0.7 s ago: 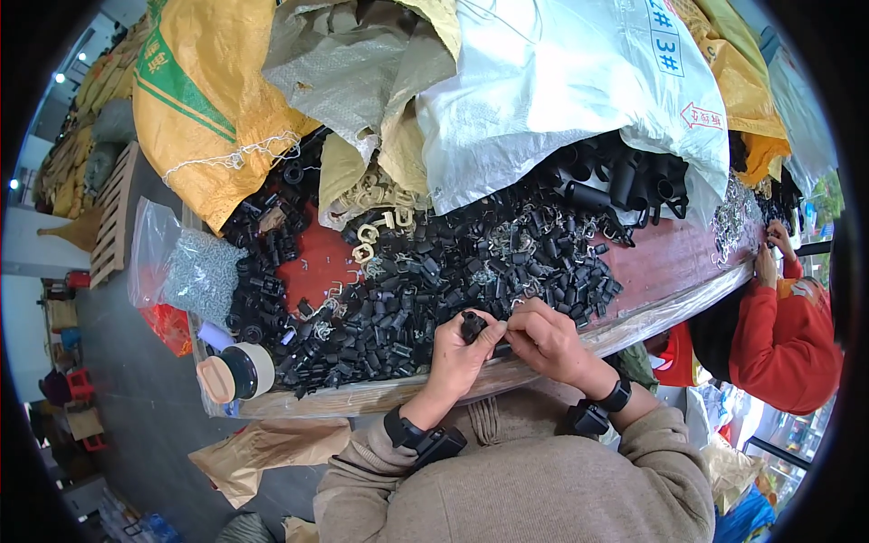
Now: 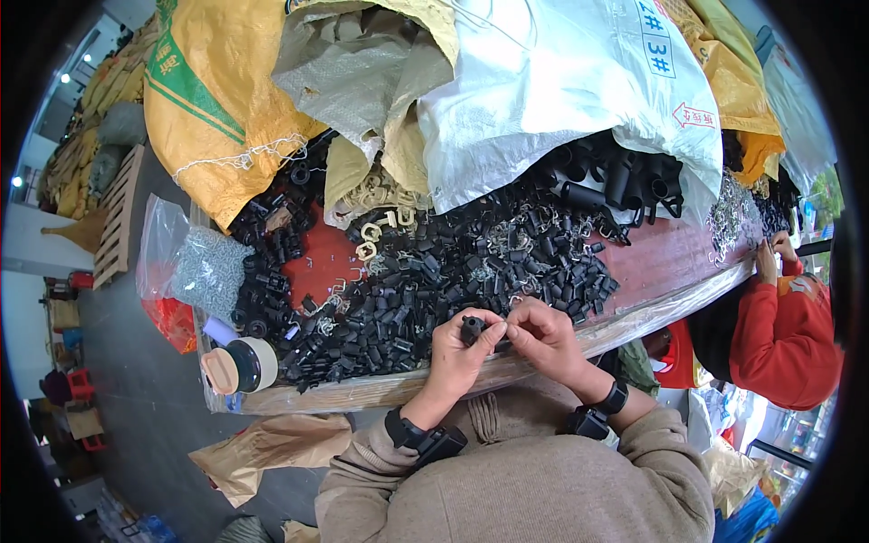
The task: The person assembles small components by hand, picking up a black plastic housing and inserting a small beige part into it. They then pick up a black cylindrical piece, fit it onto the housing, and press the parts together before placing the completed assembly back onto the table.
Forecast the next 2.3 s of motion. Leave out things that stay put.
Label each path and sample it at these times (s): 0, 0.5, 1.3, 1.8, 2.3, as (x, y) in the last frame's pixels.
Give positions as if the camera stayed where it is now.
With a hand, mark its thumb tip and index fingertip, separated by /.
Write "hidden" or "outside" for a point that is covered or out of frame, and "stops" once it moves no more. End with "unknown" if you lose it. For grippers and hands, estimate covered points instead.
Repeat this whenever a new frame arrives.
black plastic housing assembly: (470, 330) (475, 331) (480, 311) (497, 330) (501, 335)
left hand: (502, 325)/(501, 324) (507, 328)/(504, 329) (492, 322)/(492, 304) (479, 336)/(496, 315) (489, 348)/(495, 331)
right hand: (509, 328)/(512, 328) (515, 327)/(512, 333) (516, 322)/(519, 320) (512, 342)/(511, 335) (512, 357)/(512, 349)

